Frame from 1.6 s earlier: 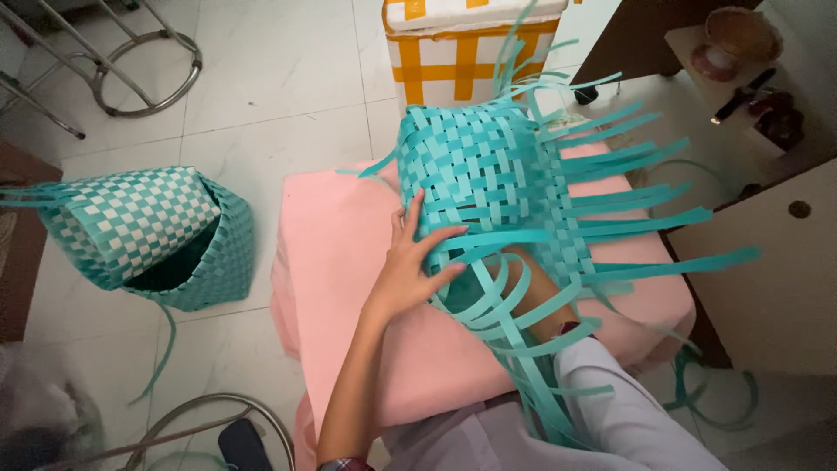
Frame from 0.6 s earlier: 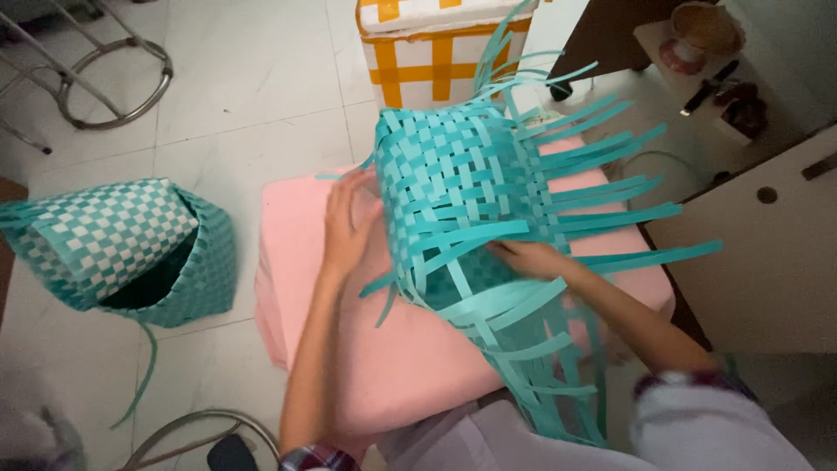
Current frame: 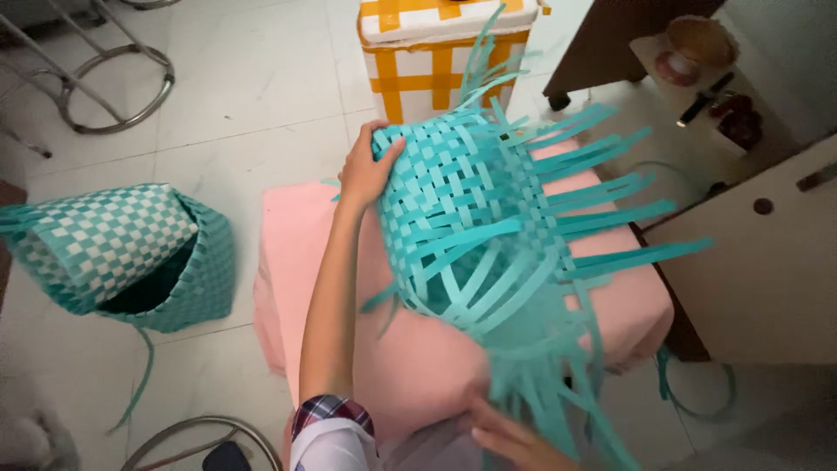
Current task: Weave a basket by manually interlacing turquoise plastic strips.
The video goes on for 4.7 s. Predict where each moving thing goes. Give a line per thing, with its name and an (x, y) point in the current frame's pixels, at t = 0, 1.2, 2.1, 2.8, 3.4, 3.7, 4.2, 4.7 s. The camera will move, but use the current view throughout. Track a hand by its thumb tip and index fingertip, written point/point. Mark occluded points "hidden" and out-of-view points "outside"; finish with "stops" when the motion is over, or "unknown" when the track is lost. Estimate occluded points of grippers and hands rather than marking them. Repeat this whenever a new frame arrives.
partly woven turquoise basket: (468, 216) (430, 192) (393, 181) (383, 184) (388, 183) (393, 177) (392, 170) (391, 164)
left hand: (402, 139)/(389, 124) (354, 226)/(305, 179) (328, 217)/(276, 185) (321, 209)/(277, 192) (331, 235)/(267, 183) (343, 257)/(273, 184) (340, 257)/(269, 184) (340, 256)/(266, 187)
right hand: outside/(473, 423) (533, 158)/(571, 120) (472, 165)/(516, 120) (477, 163)/(475, 156) (527, 116)/(507, 132) (493, 158)/(534, 113) (483, 197)/(519, 112) (484, 193)/(518, 125)

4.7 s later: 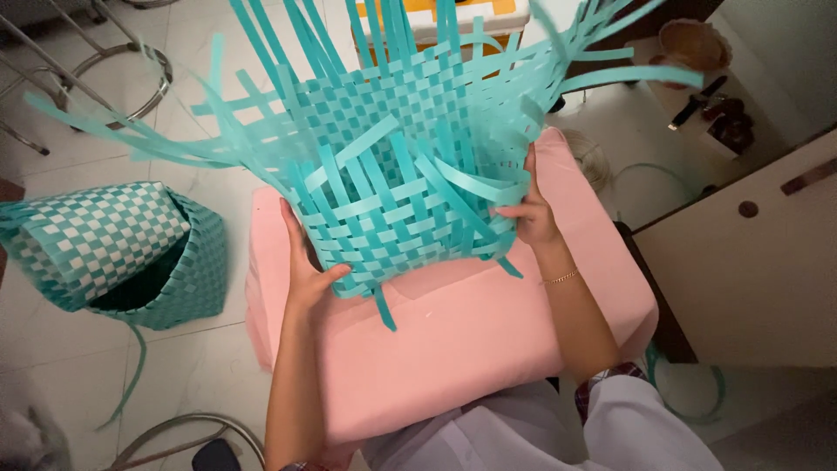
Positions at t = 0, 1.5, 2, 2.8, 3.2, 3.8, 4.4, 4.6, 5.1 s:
partly woven turquoise basket: (403, 177) (404, 180) (399, 183) (406, 196) (412, 197) (411, 196) (412, 197) (414, 197) (419, 198)
left hand: (351, 270)/(276, 200) (363, 265)/(291, 206) (347, 256)/(281, 202) (316, 238)/(277, 196) (299, 239)/(298, 197) (331, 248)/(315, 200) (333, 239)/(316, 200) stops
right hand: (496, 206)/(531, 138) (507, 197)/(525, 143) (512, 175)/(517, 135) (519, 159)/(528, 146) (505, 159)/(534, 144) (502, 148)/(523, 145) (584, 156)/(587, 148) (575, 165)/(578, 147) (544, 158)/(560, 132)

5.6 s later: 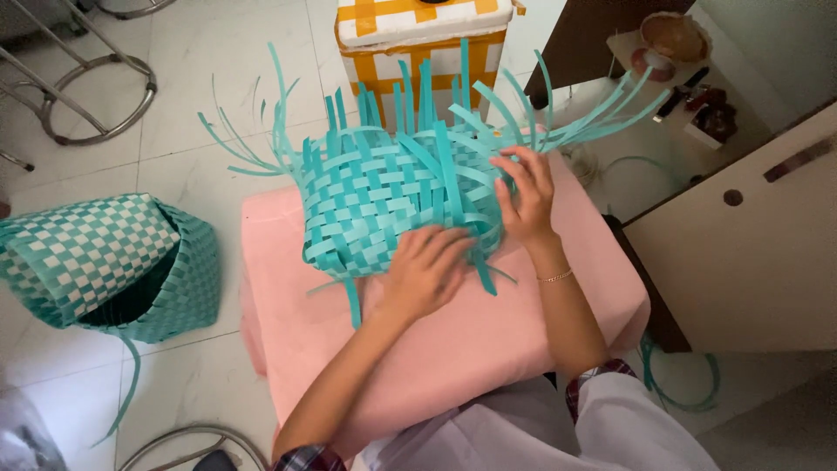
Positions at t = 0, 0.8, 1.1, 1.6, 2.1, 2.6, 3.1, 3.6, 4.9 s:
partly woven turquoise basket: (399, 199) (412, 201) (410, 204) (416, 197) (402, 202) (396, 206) (394, 206) (398, 206) (391, 221)
left hand: (463, 266)/(473, 241) (493, 236)/(490, 219) (484, 238)/(488, 224) (498, 276)/(503, 274) (504, 284)/(505, 273) (448, 268)/(433, 249) (453, 264)/(427, 232) (476, 255)/(462, 258) (473, 226)/(464, 208)
right hand: (496, 177)/(489, 159) (564, 177)/(547, 176) (553, 153)/(567, 182) unknown

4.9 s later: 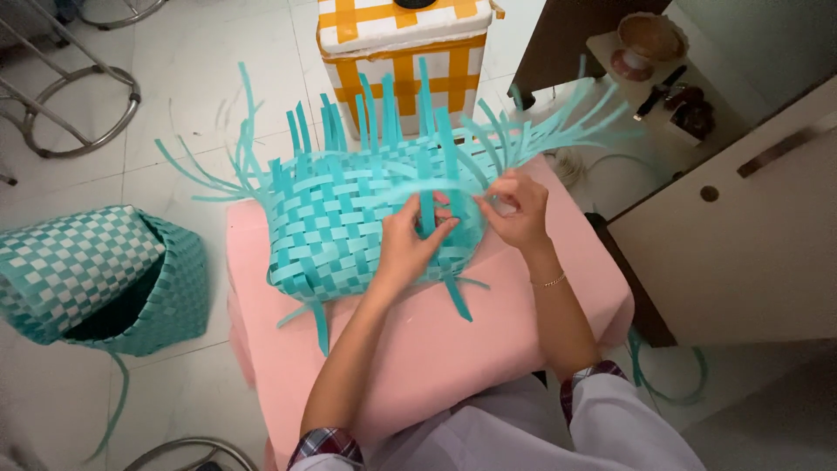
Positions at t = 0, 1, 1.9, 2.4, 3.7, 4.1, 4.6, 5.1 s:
left hand: (454, 222)/(444, 204) (441, 214)/(436, 208) (459, 289)/(466, 209) (461, 290)/(474, 222) (433, 284)/(436, 248) (430, 277)/(430, 263) (434, 274)/(445, 226) (438, 251)/(429, 185)
right hand: (474, 197)/(487, 194) (482, 224)/(487, 223) (482, 225)/(488, 224) (486, 228)/(492, 222) (480, 217)/(480, 215) (481, 214)/(480, 214) (510, 230)/(510, 232) (454, 250)/(461, 234)

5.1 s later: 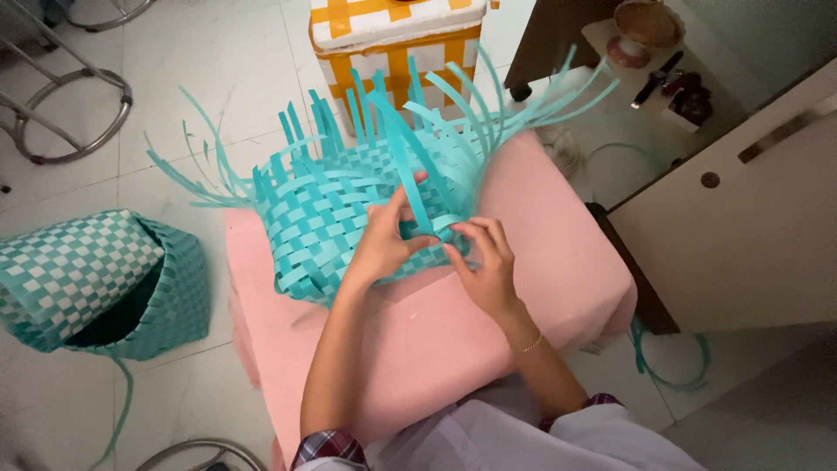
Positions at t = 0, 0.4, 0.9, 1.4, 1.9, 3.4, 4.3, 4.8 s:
partly woven turquoise basket: (369, 216) (379, 213) (383, 211) (381, 212) (361, 209) (339, 209) stops
left hand: (432, 245)/(421, 178) (440, 246)/(444, 204) (449, 244)/(438, 233) (449, 243)/(439, 232) (417, 238)/(405, 230) (362, 196)/(341, 218) (380, 215)/(361, 222) (387, 236)/(372, 235)
right hand: (448, 243)/(455, 227) (461, 238)/(462, 234) (470, 239)/(465, 233) (470, 242)/(468, 232) (475, 224)/(474, 217) (386, 216)/(388, 210) (419, 277)/(399, 268) (418, 242)/(429, 230)

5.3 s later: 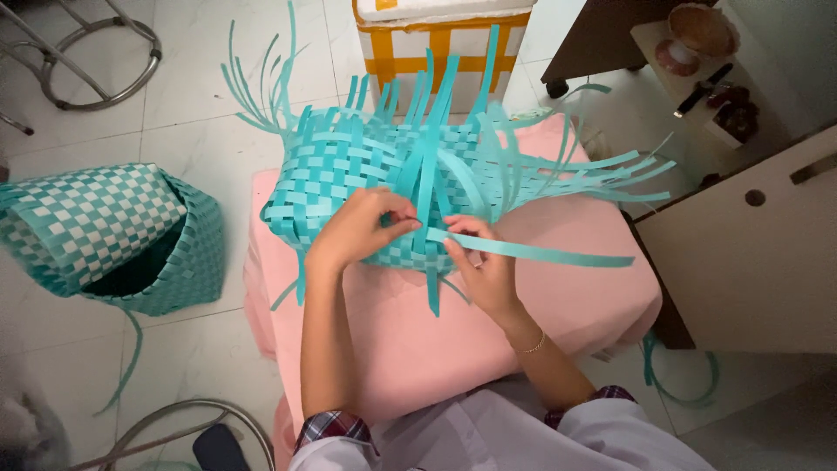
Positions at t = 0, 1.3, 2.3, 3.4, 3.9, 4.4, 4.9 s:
left hand: (416, 226)/(411, 226) (422, 261)/(423, 243) (488, 246)/(462, 237) (393, 212)/(366, 246) (389, 246)/(389, 247) (391, 248)/(390, 249) (396, 252)/(393, 249)
right hand: (444, 239)/(451, 231) (452, 246)/(441, 244) (467, 254)/(479, 229) (444, 251)/(449, 253) stops

